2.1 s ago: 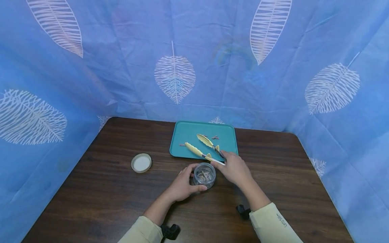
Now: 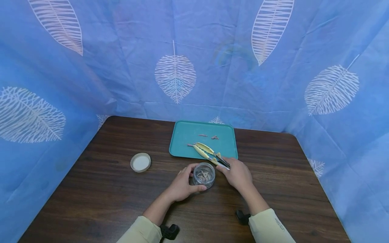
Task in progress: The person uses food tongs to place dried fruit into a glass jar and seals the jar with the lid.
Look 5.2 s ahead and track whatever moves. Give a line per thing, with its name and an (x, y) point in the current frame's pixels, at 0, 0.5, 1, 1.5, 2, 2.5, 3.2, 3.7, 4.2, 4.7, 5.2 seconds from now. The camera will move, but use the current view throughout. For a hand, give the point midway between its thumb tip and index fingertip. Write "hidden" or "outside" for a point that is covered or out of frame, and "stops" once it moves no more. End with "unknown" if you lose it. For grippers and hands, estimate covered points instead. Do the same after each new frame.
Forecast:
yellow-tipped metal tongs: (219, 161) (229, 165) (237, 171) (241, 183) (244, 192) (244, 194) (248, 186) (248, 178) (244, 169) (240, 160) (236, 155)
thin dried fruit strip: (190, 145) (199, 145) (203, 147) (205, 157) (206, 166) hidden hidden hidden hidden hidden hidden
right hand: (224, 162) (234, 167) (242, 173) (246, 186) (249, 196) (250, 197) (249, 188) (252, 179) (249, 170) (244, 161) (240, 156)

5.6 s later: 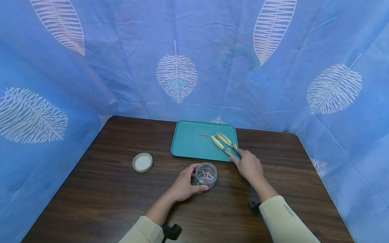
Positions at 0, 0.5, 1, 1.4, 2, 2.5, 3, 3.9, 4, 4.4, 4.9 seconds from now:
yellow-tipped metal tongs: (235, 153) (234, 152) (235, 151) (234, 154) (233, 164) (236, 174) (240, 186) (243, 190) (244, 189) (244, 185) (245, 178)
forked dried fruit piece: (216, 137) (215, 137) (215, 134) (210, 135) (207, 142) (207, 152) (207, 161) hidden hidden hidden hidden
right hand: (239, 154) (239, 153) (240, 151) (238, 154) (237, 165) (241, 176) (244, 188) (247, 191) (248, 190) (249, 186) (249, 179)

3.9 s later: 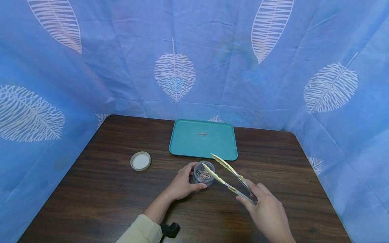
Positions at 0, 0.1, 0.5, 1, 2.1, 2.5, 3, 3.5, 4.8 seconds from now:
yellow-tipped metal tongs: (241, 188) (242, 187) (242, 183) (243, 176) (228, 158) (224, 154) (222, 150) (221, 148) (226, 159)
right hand: (244, 189) (245, 188) (247, 184) (247, 177) (232, 159) (228, 153) (226, 150) (225, 148) (231, 159)

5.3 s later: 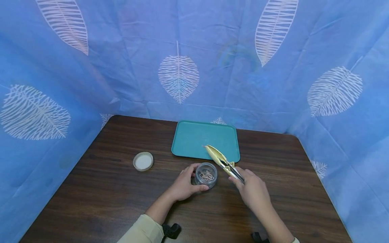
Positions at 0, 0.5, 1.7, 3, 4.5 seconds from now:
yellow-tipped metal tongs: (233, 171) (238, 183) (244, 192) (284, 192) (282, 193)
right hand: (236, 173) (241, 187) (247, 192) (290, 194) (264, 173)

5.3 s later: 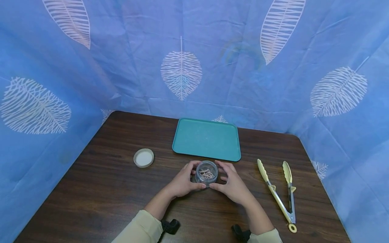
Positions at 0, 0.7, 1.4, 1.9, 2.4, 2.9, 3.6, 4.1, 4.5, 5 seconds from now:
cream jar lid: (143, 158) (143, 158) (143, 158) (143, 158) (143, 158) (144, 157) (144, 157) (143, 154) (151, 154) (165, 158)
left hand: (208, 173) (208, 173) (197, 174) (173, 171) (148, 157) (144, 157) (145, 159) (145, 156) (152, 156) (166, 159)

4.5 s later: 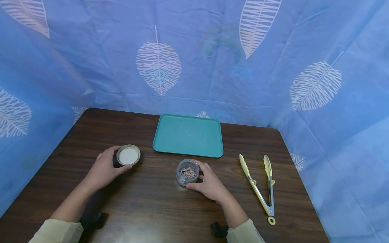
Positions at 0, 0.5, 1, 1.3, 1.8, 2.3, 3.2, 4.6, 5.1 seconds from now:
glass jar: (188, 173) (188, 173) (187, 174) (185, 176) (185, 176) (186, 178) (185, 182) (189, 181) (184, 182)
cream jar lid: (128, 155) (144, 159) (158, 165) (163, 170) (169, 174) (172, 175) (172, 181) (177, 177) (171, 180)
left hand: (130, 157) (146, 159) (160, 165) (167, 169) (178, 173) (179, 173) (181, 179) (180, 183) (176, 166)
right hand: (193, 172) (193, 173) (192, 173) (190, 174) (187, 174) (186, 178) (182, 181) (190, 175) (184, 179)

